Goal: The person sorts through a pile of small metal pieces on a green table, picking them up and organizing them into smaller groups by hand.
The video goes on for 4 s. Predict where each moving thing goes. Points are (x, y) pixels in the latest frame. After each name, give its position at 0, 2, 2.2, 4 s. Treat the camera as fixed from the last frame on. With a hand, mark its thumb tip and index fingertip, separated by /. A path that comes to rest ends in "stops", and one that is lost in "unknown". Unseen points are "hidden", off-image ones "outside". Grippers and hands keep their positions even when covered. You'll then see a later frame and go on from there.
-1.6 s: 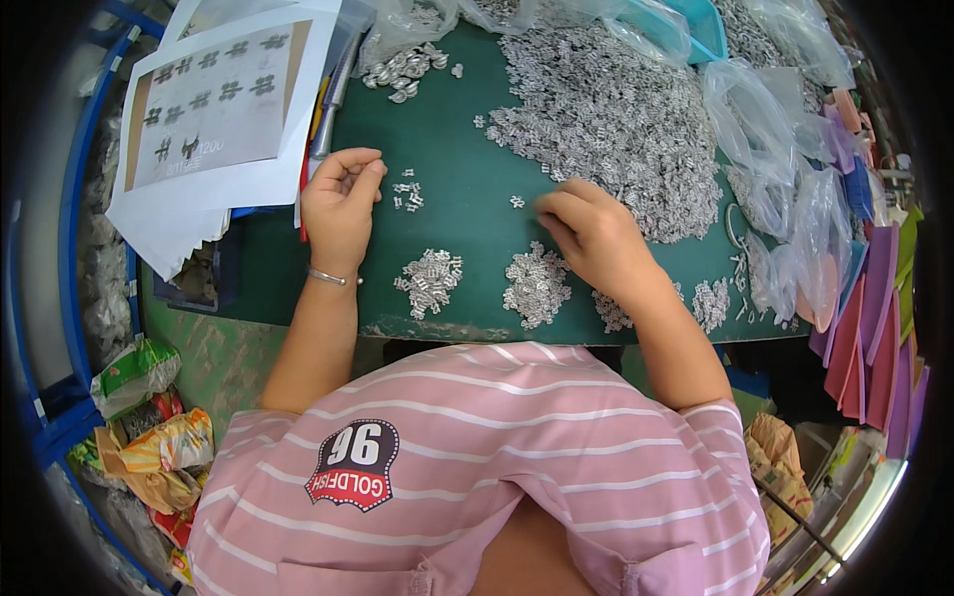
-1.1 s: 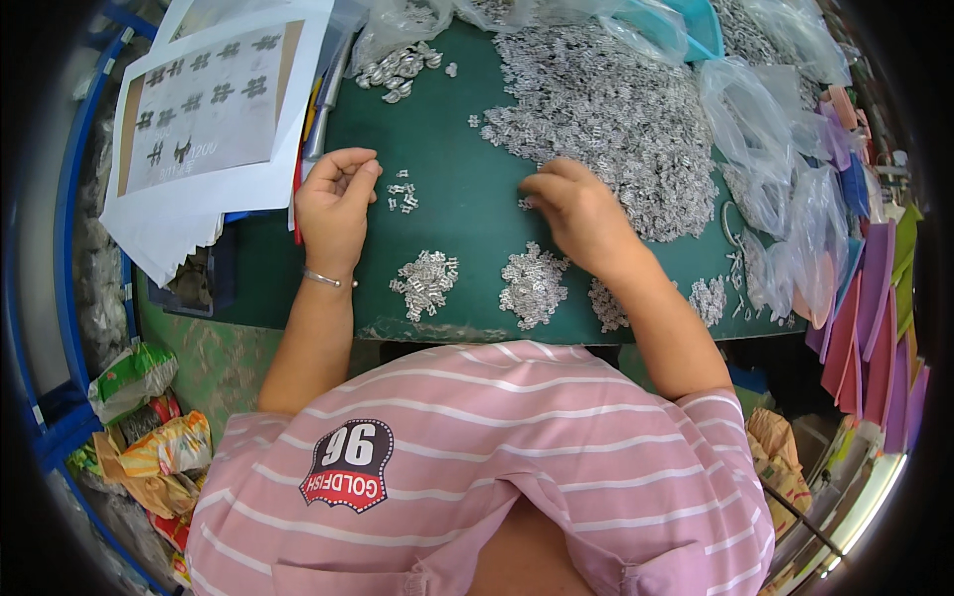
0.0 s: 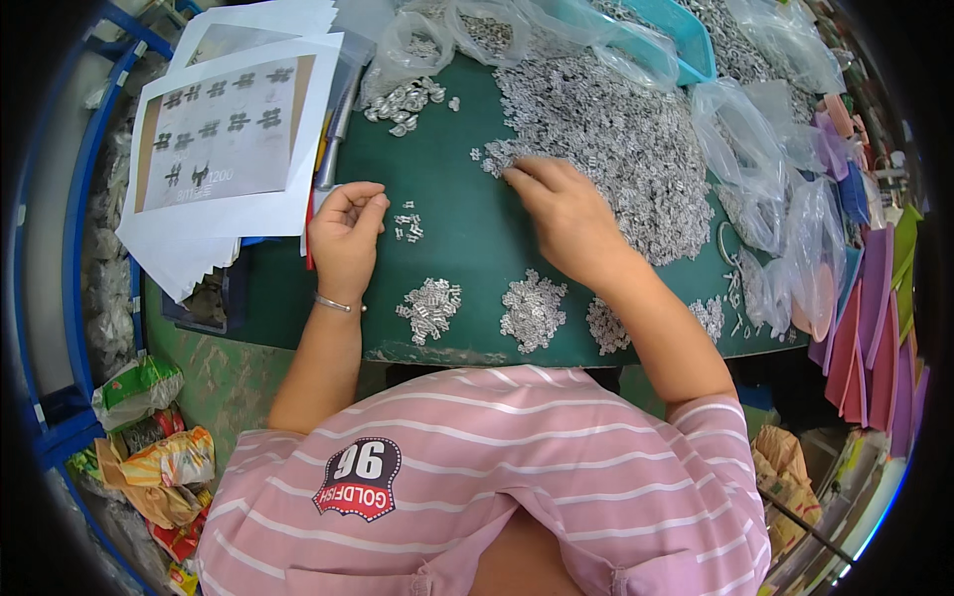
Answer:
right hand: (541, 206)/(518, 178) (555, 285)/(551, 278) (546, 299)/(532, 286) (544, 211)/(541, 209)

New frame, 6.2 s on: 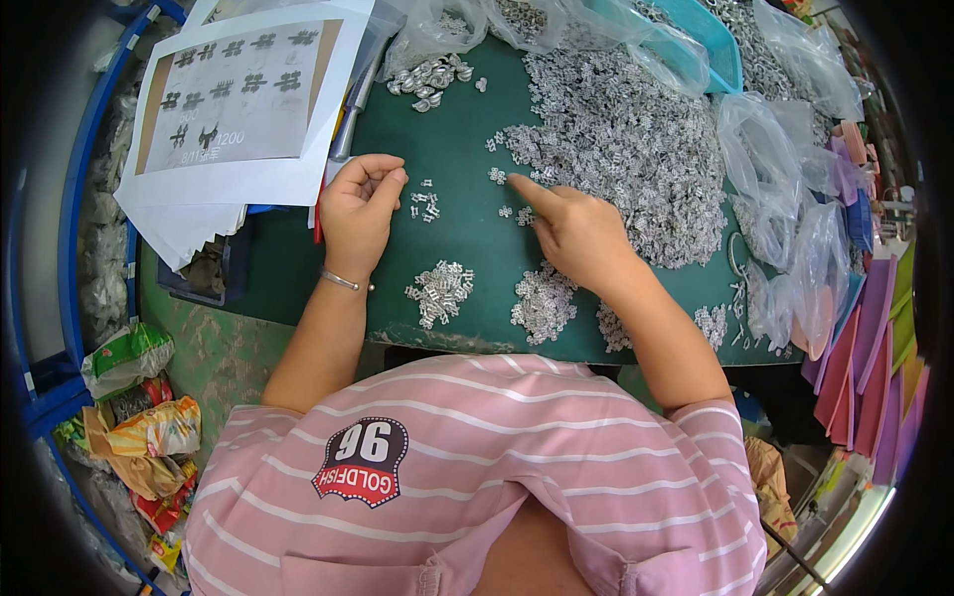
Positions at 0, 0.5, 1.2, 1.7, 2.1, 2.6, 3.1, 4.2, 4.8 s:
right hand: (544, 220)/(522, 193) (523, 190)/(524, 183) (558, 274)/(557, 265) (663, 248)/(611, 230) (747, 309)/(755, 292) (745, 336)/(752, 323) (695, 281)/(700, 266) (471, 295)/(451, 278) (539, 231)/(536, 220)

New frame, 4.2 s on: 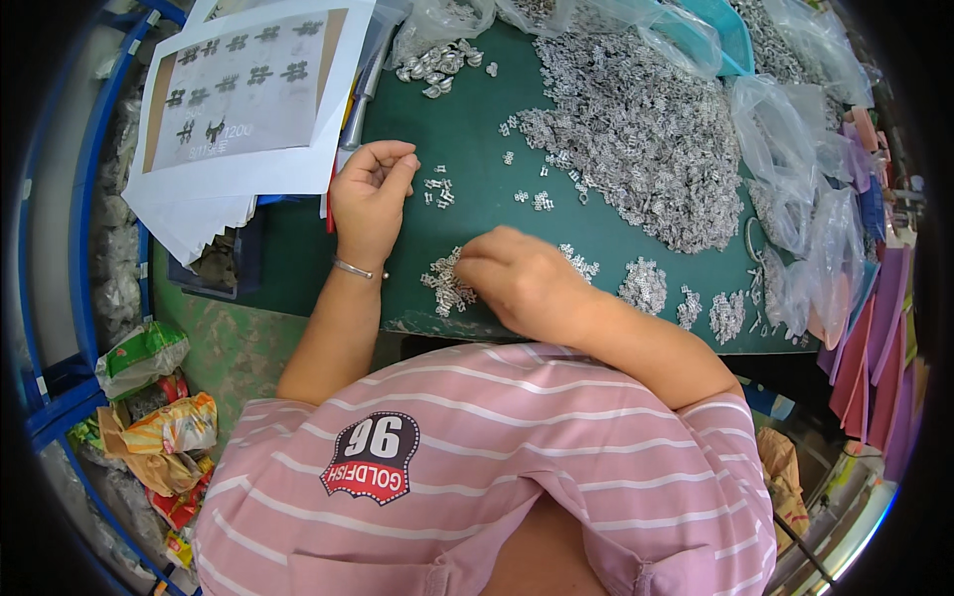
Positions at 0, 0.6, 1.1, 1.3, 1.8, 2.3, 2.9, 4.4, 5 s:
right hand: (487, 282)/(467, 264) (555, 216)/(552, 205) (559, 182)/(559, 174) (557, 188)/(555, 178) (538, 200)/(534, 191) (534, 182)/(528, 177) (533, 166)/(530, 158) (547, 199)/(554, 194) (498, 273)/(487, 257)

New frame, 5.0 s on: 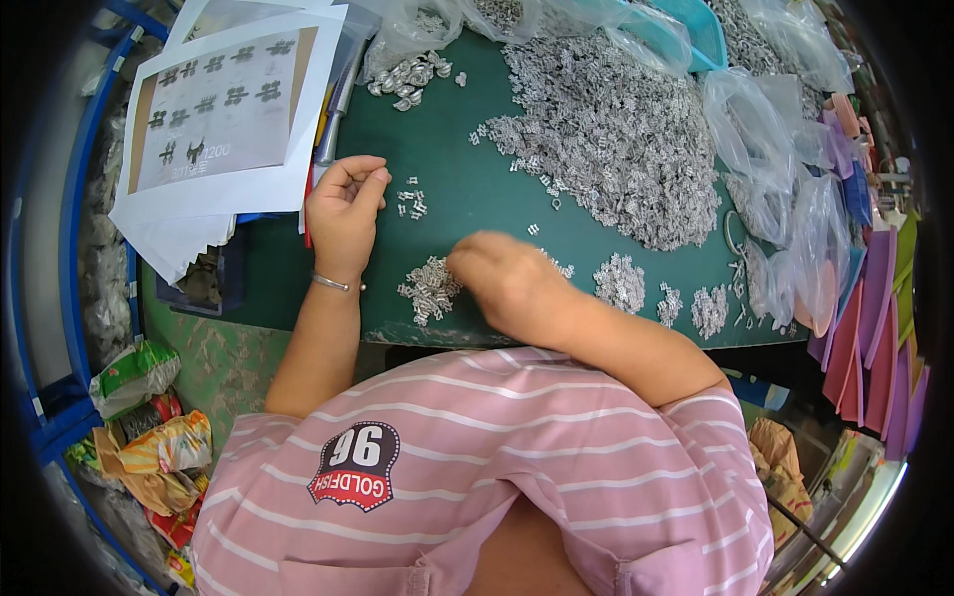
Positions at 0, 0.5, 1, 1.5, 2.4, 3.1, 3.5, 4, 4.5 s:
right hand: (473, 281)/(462, 265) (539, 237)/(535, 232) (676, 290)/(680, 286) (573, 213)/(569, 203) (532, 44)/(523, 46) (543, 220)/(516, 203) (493, 187)/(488, 174) (477, 177)/(482, 170) (540, 182)/(531, 180)

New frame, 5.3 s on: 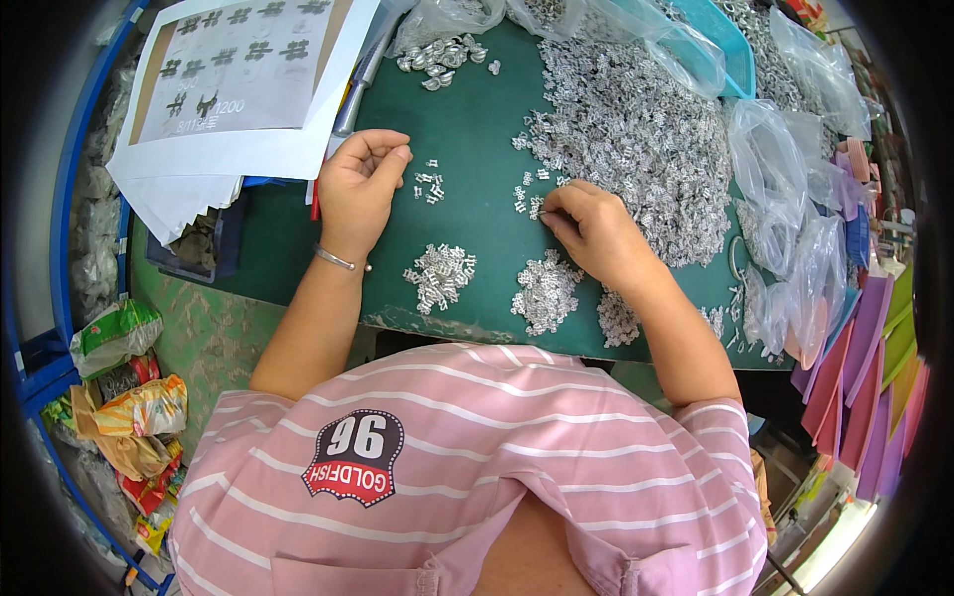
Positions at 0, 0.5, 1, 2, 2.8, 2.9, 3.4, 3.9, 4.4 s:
right hand: (550, 218)/(546, 206) (541, 210)/(537, 202) (544, 214)/(548, 203) (576, 189)/(568, 179) (778, 321)/(776, 313) (778, 328)/(775, 320) (750, 338)/(750, 324) (731, 312)/(734, 309) (732, 290)/(735, 283)

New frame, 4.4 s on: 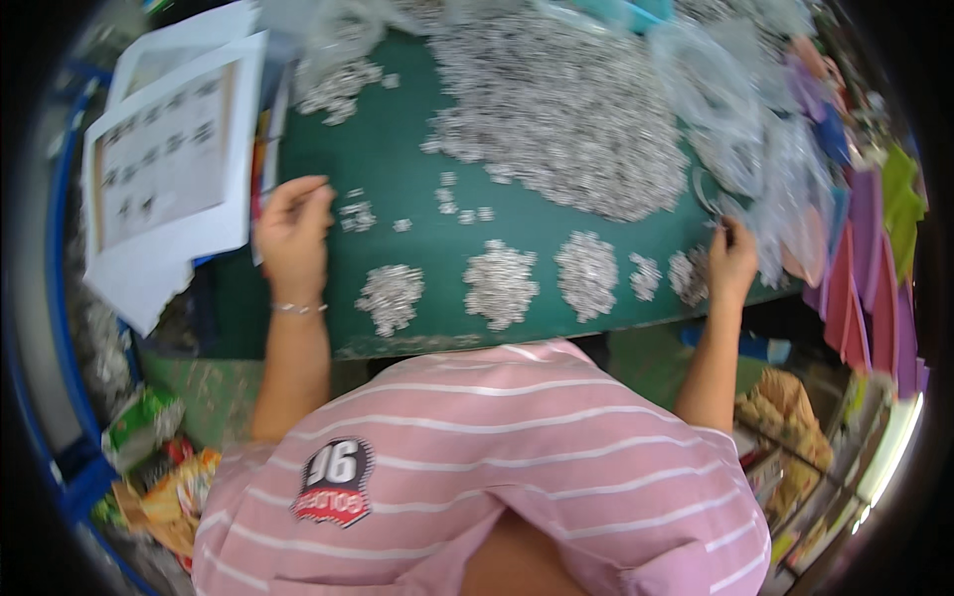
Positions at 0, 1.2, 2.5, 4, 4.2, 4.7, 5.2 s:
right hand: (708, 224)/(710, 215) (499, 254)/(487, 250) (589, 241)/(582, 235) (480, 185)/(482, 177) (584, 225)/(587, 215) (558, 233)/(549, 225) (446, 209)/(435, 202)

